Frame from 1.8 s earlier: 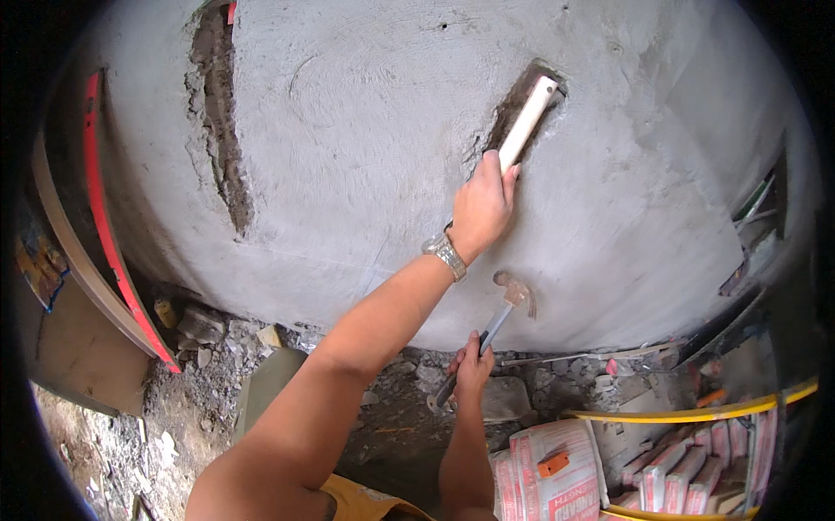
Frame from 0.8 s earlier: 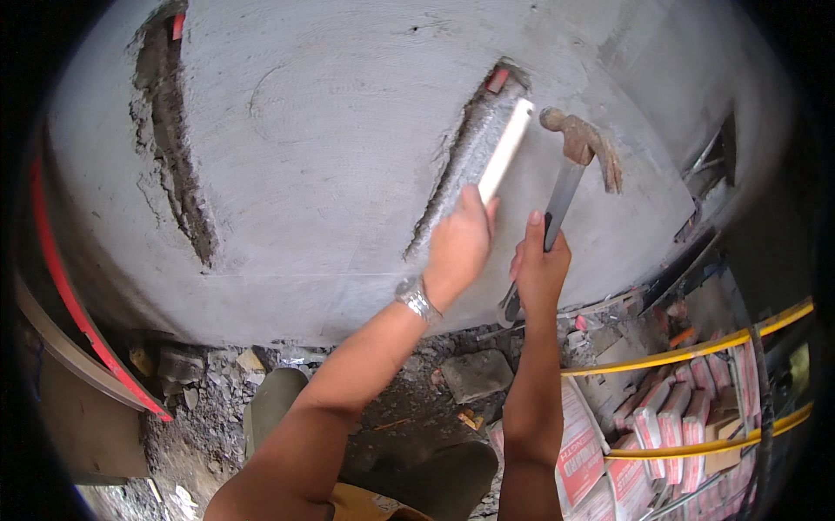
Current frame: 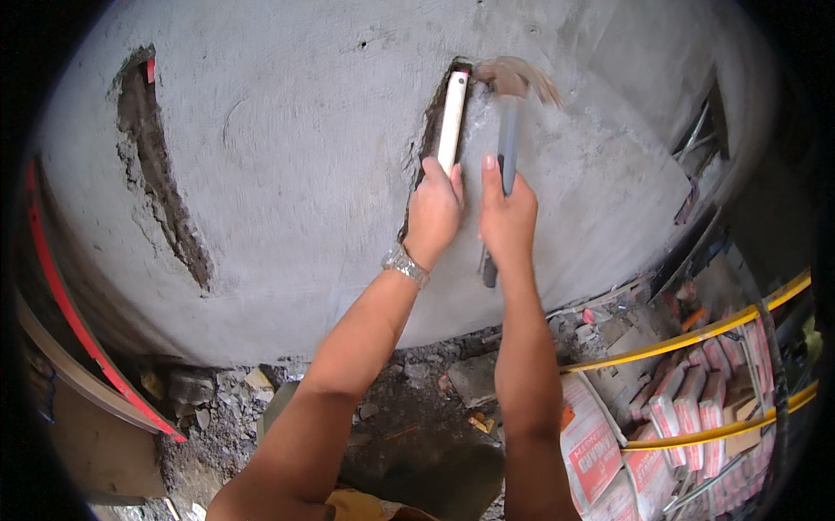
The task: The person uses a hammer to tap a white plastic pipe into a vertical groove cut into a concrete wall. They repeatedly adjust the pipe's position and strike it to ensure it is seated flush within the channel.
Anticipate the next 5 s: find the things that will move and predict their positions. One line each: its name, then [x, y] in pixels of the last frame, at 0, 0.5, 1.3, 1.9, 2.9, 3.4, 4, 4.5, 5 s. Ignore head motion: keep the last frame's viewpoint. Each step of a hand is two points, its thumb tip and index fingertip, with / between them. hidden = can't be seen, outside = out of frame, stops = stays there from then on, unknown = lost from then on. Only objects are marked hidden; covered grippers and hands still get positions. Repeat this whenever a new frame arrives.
claw hammer with gray handle: [506, 156] [492, 225] [488, 252] [497, 240] [504, 167] [513, 188] [507, 192] [509, 200] [531, 188]
right hand: [487, 160]/[485, 183] [474, 229]/[467, 248] [477, 247]/[468, 275] [487, 242]/[471, 267] [495, 171]/[479, 201] [497, 189]/[484, 219] [491, 193]/[480, 226] [494, 198]/[483, 231] [508, 189]/[489, 214]

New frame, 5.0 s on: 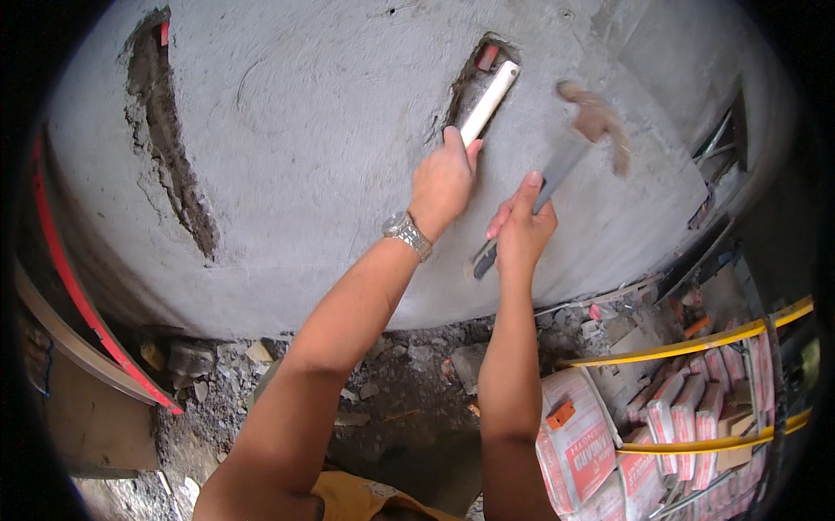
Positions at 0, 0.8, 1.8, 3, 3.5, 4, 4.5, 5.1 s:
claw hammer with gray handle: [555, 173] [532, 153] [524, 199] [522, 168] [515, 152] [546, 165] [520, 154] [511, 231]
left hand: [479, 143]/[453, 149] [480, 137]/[453, 142] [471, 155]/[444, 161] [462, 142]/[437, 150] [471, 143]/[446, 150] [474, 141]/[448, 149] stops
right hand: [532, 172]/[509, 197] [516, 149]/[503, 185] [511, 188]/[496, 217] [504, 164]/[483, 189] [505, 149]/[489, 176] [518, 149]/[494, 178] [502, 152]/[495, 184] [499, 224]/[487, 252]

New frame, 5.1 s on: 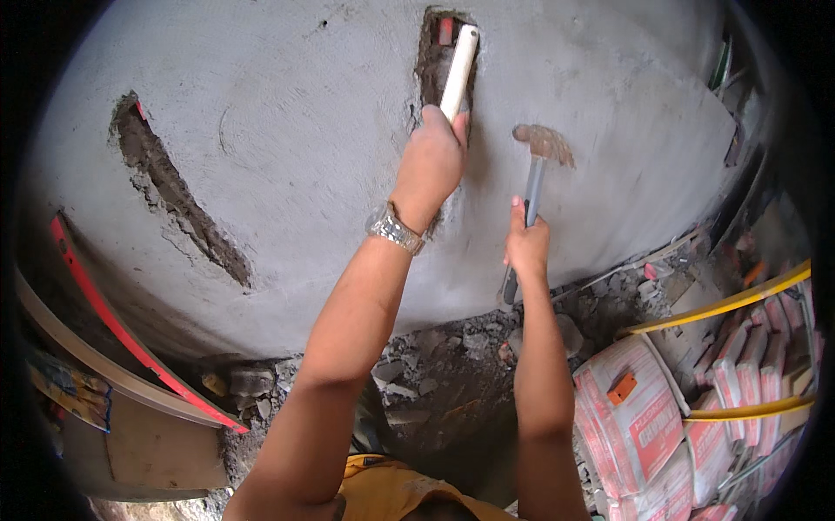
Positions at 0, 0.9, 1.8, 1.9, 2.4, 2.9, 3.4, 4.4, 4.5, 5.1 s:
short white plastic pipe: [458, 76] [400, 209] [433, 80] [431, 80] [424, 85] [424, 78] [429, 82] [407, 78] [400, 79] [441, 93]
claw hammer with gray handle: [531, 203] [503, 278] [493, 280] [493, 280] [493, 279] [494, 279] [494, 280] [436, 126] [424, 128] [511, 201]
left hand: [465, 118]/[438, 130] [389, 255]/[398, 263] [449, 120]/[450, 130] [446, 119]/[448, 129] [443, 121]/[440, 126] [440, 117]/[433, 121] [445, 119]/[433, 119] [427, 126]/[430, 131] [426, 127]/[427, 131] [455, 138]/[444, 142]
right hand: [516, 198]/[511, 230] [492, 270]/[487, 293] [485, 278]/[484, 295] [485, 278]/[484, 295] [485, 279]/[484, 295] [486, 279]/[486, 296] [487, 277]/[486, 296] [443, 143]/[472, 135] [443, 145]/[472, 135] [505, 206]/[505, 223]

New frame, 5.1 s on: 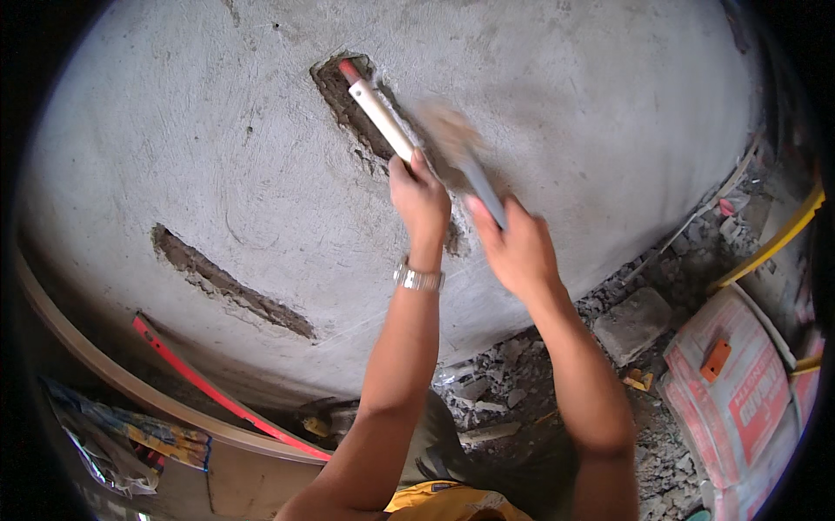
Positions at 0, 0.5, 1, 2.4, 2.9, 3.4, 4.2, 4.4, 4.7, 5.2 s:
short white plastic pipe: [385, 122] [211, 132] [243, 111] [263, 132] [254, 126] [398, 109] [379, 94] stops
claw hammer with gray handle: [488, 195] [552, 268] [546, 270] [570, 255] [583, 261] [572, 266] [585, 270] [585, 271] [562, 243] [417, 102]
left hand: [417, 156]/[414, 163] [248, 161]/[232, 162] [268, 144]/[241, 150] [279, 142]/[254, 144] [279, 154]/[258, 149] [405, 162]/[388, 150] [407, 129]/[390, 127] [408, 127]/[394, 125] stops
right hand: [477, 204]/[496, 219] [539, 270]/[534, 287] [530, 268]/[526, 284] [555, 260]/[554, 276] [570, 267]/[571, 278] [559, 271]/[563, 280] [571, 277]/[576, 287] [572, 277]/[575, 289] [545, 250]/[551, 263] [406, 129]/[435, 129]

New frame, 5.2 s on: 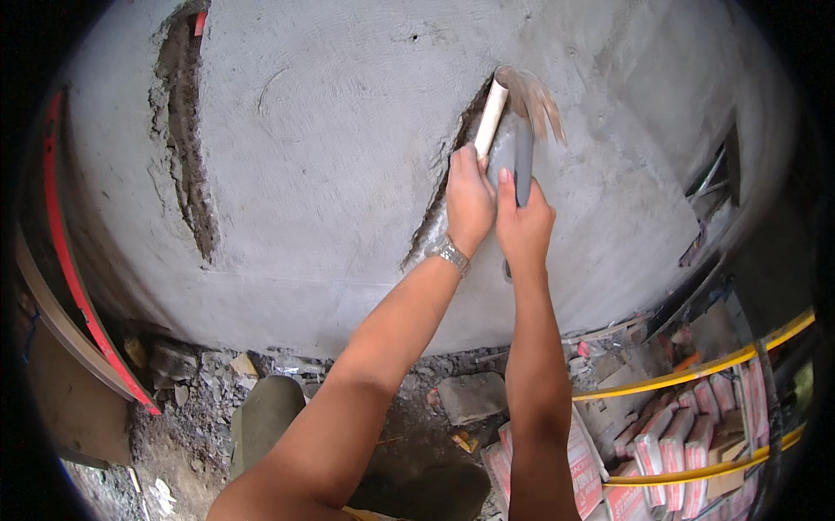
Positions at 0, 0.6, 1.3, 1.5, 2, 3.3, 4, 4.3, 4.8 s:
claw hammer with gray handle: [523, 164] [531, 262] [510, 321] [512, 321] [525, 172] [523, 278] [523, 171] [533, 215] [528, 216]
right hand: [503, 173]/[508, 187] [503, 265]/[492, 287] [489, 321]/[481, 340] [490, 321]/[482, 342] [509, 182]/[508, 195] [498, 284]/[490, 301] [504, 178]/[505, 195] [512, 215]/[507, 228] [510, 218]/[503, 239]

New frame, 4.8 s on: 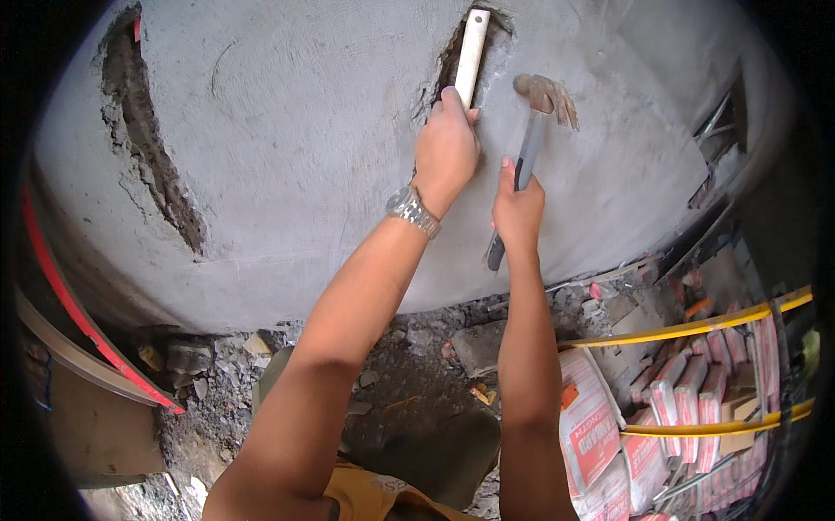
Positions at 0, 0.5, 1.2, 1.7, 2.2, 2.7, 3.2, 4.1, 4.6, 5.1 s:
short white plastic pipe: [468, 60] [469, 141] outside outside outside outside [444, 90] [435, 70] [433, 72] [447, 56]
claw hammer with gray handle: [526, 159] [524, 173] [430, 313] [401, 311] [401, 314] [416, 310] [445, 310] [451, 309] [454, 203] [471, 123]
left hand: [474, 113]/[453, 110] [465, 193]/[446, 179] outside outside outside outside [456, 137]/[444, 133] [449, 114]/[431, 120] [442, 113]/[422, 121] [453, 123]/[435, 128]
right hand: [506, 163]/[500, 186] [503, 173]/[498, 201] [417, 307]/[415, 320] [389, 306]/[389, 314] [386, 311]/[385, 318] [407, 311]/[406, 320] [434, 308]/[431, 319] [441, 304]/[436, 319] [448, 224]/[464, 214] [459, 139]/[471, 140]

